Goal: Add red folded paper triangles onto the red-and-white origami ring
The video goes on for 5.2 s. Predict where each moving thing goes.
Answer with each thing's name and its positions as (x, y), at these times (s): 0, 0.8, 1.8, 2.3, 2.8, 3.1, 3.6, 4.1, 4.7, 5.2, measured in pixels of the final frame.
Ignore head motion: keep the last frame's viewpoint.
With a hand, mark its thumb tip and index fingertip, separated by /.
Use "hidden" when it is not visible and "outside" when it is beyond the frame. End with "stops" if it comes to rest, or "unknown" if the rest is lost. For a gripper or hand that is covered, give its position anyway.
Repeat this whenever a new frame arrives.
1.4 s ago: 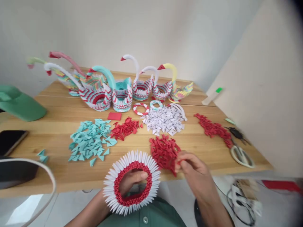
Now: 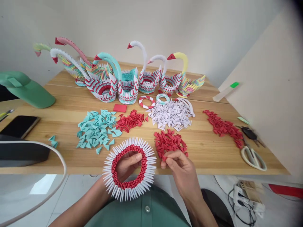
red-and-white origami ring: (129, 168) (126, 173) (122, 171) (124, 170) (124, 167) (123, 168) (123, 170) (122, 166) (125, 165) (127, 162)
red folded paper triangle: (164, 159) (160, 162) (154, 169) (155, 170) (153, 161) (153, 163) (153, 164) (150, 157) (149, 157) (148, 152)
left hand: (142, 154)/(145, 157) (143, 165)/(151, 160) (144, 165)/(147, 173) (145, 164)/(149, 167) (146, 159)/(144, 163) (147, 161)/(142, 165) (148, 163)/(147, 170) (145, 157)/(143, 163) (145, 157)/(146, 161) (146, 153)/(144, 156)
right hand: (166, 157)/(167, 158) (161, 162)/(161, 162) (156, 166)/(156, 167) (156, 167)/(156, 168) (156, 160)/(156, 162) (156, 161)/(158, 161) (154, 161)/(158, 159) (160, 153)/(155, 153) (151, 154)/(156, 163) (152, 149)/(151, 156)

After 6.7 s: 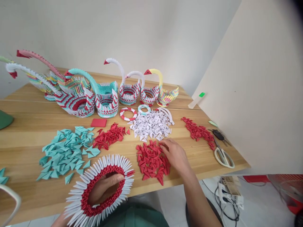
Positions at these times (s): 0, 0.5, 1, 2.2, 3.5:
red-and-white origami ring: (100, 191) (100, 188) (97, 192) (94, 194) (97, 190)
red folded paper triangle: (130, 173) (127, 174) (125, 180) (123, 186) (123, 177)
red folded paper triangle: (160, 147) (149, 162) (138, 172) (135, 177) (132, 170)
left hand: (124, 174)/(124, 180) (122, 173)/(110, 187) (121, 179)/(120, 188) (118, 184)/(120, 184) (120, 174)/(122, 178)
right hand: (163, 145)/(159, 144) (152, 158)/(146, 158) (139, 170)/(138, 170) (135, 176)/(137, 177) (135, 168)/(134, 170)

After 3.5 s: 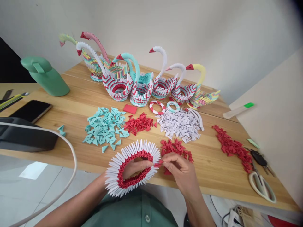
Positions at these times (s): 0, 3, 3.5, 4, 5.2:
red folded paper triangle: hidden (190, 151) (201, 166) (176, 165) (162, 164)
right hand: (163, 161)/(163, 163) (192, 150)/(191, 152) (201, 164)/(198, 166) (177, 163)/(174, 164) (164, 158)/(162, 162)

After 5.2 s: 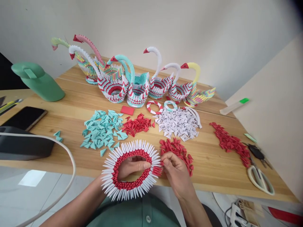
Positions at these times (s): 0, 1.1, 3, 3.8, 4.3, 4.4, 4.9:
red folded paper triangle: hidden hidden hidden (188, 154) (193, 153) (195, 155) (174, 161)
right hand: (163, 158)/(161, 162) (159, 156)/(161, 154) outside (191, 154)/(190, 157) (194, 153)/(194, 157) (195, 156)/(193, 154) (177, 159)/(173, 161)

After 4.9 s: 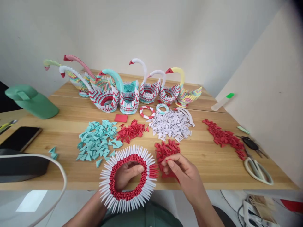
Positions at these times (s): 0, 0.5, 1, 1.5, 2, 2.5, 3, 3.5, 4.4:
red-and-white origami ring: (128, 179) (125, 182) (124, 184) (122, 184) (120, 182) (122, 179) (123, 180) (125, 173) (145, 160)
red folded paper triangle: (166, 162) (158, 167) (156, 170) (154, 171) (151, 170) (150, 165) (147, 166) (149, 158) hidden
left hand: (145, 166)/(142, 173) (145, 169)/(141, 178) (143, 171)/(144, 177) (142, 170)/(142, 177) (141, 168)/(139, 173) (143, 170)/(141, 172) (142, 168)/(141, 172) (143, 159)/(143, 160) (143, 149)/(147, 151)
right hand: (169, 160)/(166, 163) (160, 164)/(156, 166) (157, 167)/(156, 168) (155, 169)/(154, 171) (151, 168)/(153, 169) (150, 164)/(150, 166) (147, 163)/(151, 172) (151, 162)/(149, 170) (165, 155)/(159, 157)

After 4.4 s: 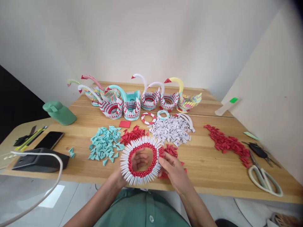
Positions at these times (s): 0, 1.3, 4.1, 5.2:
red-and-white origami ring: (142, 161) (146, 157) hidden (135, 164)
red folded paper triangle: hidden hidden (173, 170) (163, 162)
left hand: (140, 152)/(145, 153) (132, 149)/(137, 155) unknown
right hand: (158, 157)/(154, 159) (162, 156)/(156, 161) (175, 171)/(171, 168) (164, 163)/(166, 163)

